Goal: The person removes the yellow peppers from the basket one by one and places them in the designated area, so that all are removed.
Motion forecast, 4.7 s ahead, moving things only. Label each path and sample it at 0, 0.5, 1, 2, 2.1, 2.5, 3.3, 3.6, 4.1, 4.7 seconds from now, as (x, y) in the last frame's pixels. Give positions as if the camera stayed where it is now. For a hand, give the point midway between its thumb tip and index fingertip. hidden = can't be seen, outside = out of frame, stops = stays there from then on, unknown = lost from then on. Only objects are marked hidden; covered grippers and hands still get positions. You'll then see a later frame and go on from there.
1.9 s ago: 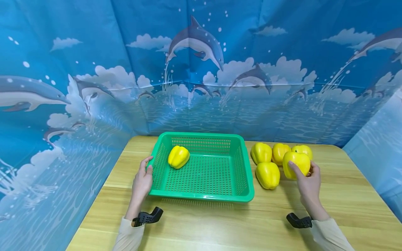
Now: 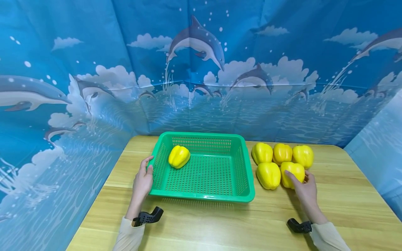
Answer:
right hand: (303, 171) (303, 171) (302, 171) (301, 172) (301, 172) (302, 172) (312, 165) (305, 162) (291, 159) (261, 155)

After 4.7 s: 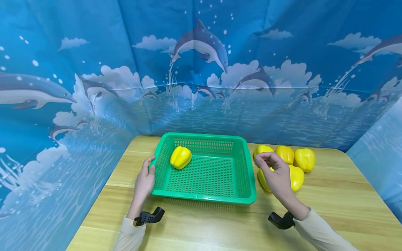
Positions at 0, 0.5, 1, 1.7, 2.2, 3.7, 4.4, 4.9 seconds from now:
yellow bell pepper: (181, 158) (181, 158) (181, 158) (181, 158) (181, 158) (179, 159) (183, 155) (191, 151)
right hand: (264, 157) (242, 153) (225, 148) (207, 147) (195, 151) (186, 161) (191, 154) (198, 147)

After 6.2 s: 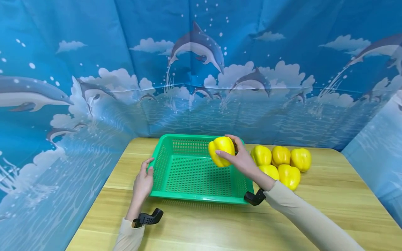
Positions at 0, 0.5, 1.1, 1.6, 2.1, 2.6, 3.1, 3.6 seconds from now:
yellow bell pepper: (221, 151) (243, 154) (275, 157) (306, 159) (313, 166) (313, 170) (317, 175) (316, 179)
right hand: (228, 143) (253, 146) (285, 149) (317, 152) (324, 161) (326, 166) (329, 171) (330, 176)

